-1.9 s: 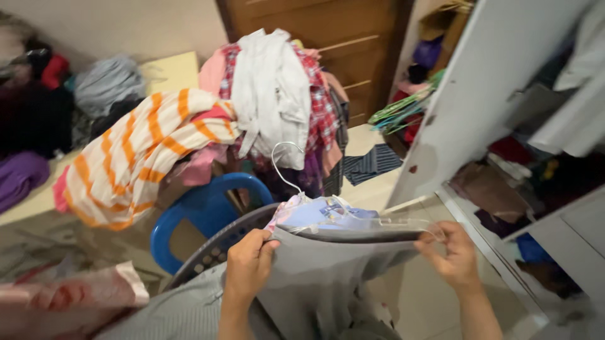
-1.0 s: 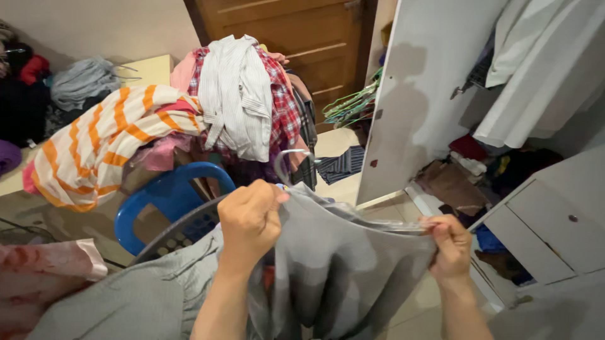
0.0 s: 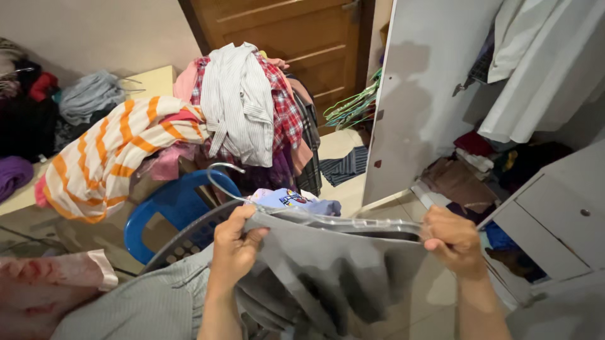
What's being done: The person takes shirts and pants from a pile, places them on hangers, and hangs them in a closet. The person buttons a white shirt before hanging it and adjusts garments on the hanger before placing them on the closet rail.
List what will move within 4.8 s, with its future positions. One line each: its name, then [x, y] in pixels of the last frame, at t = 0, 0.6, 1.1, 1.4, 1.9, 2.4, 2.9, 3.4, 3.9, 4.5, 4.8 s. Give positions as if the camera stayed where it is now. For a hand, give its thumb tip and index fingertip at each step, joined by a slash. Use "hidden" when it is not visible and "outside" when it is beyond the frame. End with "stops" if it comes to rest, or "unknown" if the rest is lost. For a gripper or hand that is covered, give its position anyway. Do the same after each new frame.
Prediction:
gray long-sleeve shirt: [326, 279] [280, 268] [289, 259] [291, 253] [293, 238] [285, 232] [315, 183] [339, 196] [374, 190] [471, 143] [510, 119]
clear plastic hanger with metal hook: [317, 220] [285, 218] [312, 208] [341, 188] [330, 161] [321, 137] [347, 58] [384, 71] [436, 89] [590, 32] outside
left hand: [264, 225]/[262, 210] [250, 234]/[253, 214] [252, 221]/[245, 218] [237, 230]/[232, 222] [216, 193]/[217, 205] [196, 175]/[204, 185] [171, 145]/[186, 145] [218, 127]/[200, 107] [308, 112]/[300, 110] [429, 49]/[416, 57] [472, 32]/[463, 37]
right hand: [423, 248]/[431, 242] [324, 243]/[344, 228] [332, 206]/[342, 201] [371, 183]/[380, 182] [372, 161]/[378, 154] [397, 150]/[403, 140] [462, 77]/[464, 71] [466, 115]/[476, 109] [516, 126]/[544, 103] outside outside

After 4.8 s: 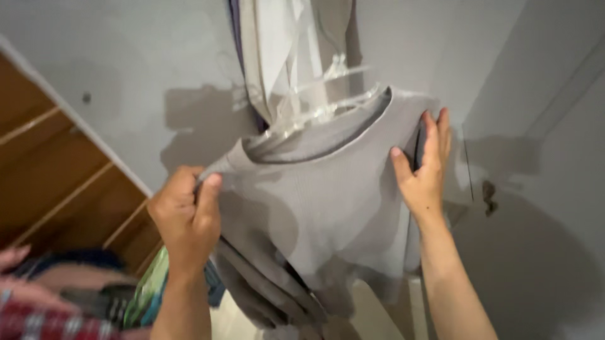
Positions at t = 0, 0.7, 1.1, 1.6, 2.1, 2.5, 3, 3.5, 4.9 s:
gray long-sleeve shirt: [317, 222] [313, 195] [320, 265] outside outside outside [285, 297] [292, 206] [298, 98]
clear plastic hanger with metal hook: [326, 99] [329, 124] [323, 184] outside outside outside [277, 198] [293, 118] outside
left hand: [215, 173]/[210, 179] [237, 171]/[230, 177] [225, 286]/[218, 293] outside outside outside outside [210, 190]/[211, 197] [243, 27]/[241, 38]
right hand: [394, 150]/[427, 113] [395, 188]/[420, 152] [395, 252]/[413, 209] outside outside outside/[354, 323] [319, 224]/[341, 181] [329, 162]/[351, 128] [338, 57]/[358, 25]

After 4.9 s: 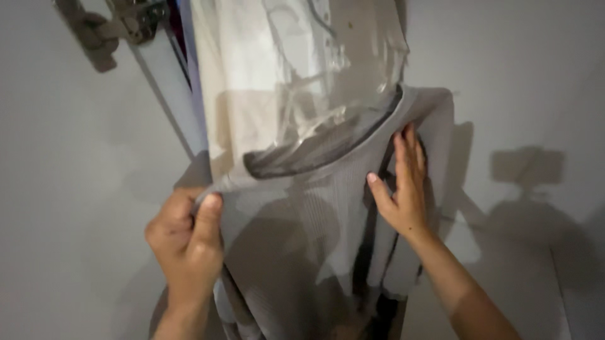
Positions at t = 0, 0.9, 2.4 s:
gray long-sleeve shirt: [317, 241] [335, 99] [331, 111]
left hand: [213, 192]/[215, 202] outside [326, 215]/[319, 207]
right hand: [371, 173]/[399, 131] [398, 31]/outside [364, 176]/[363, 153]

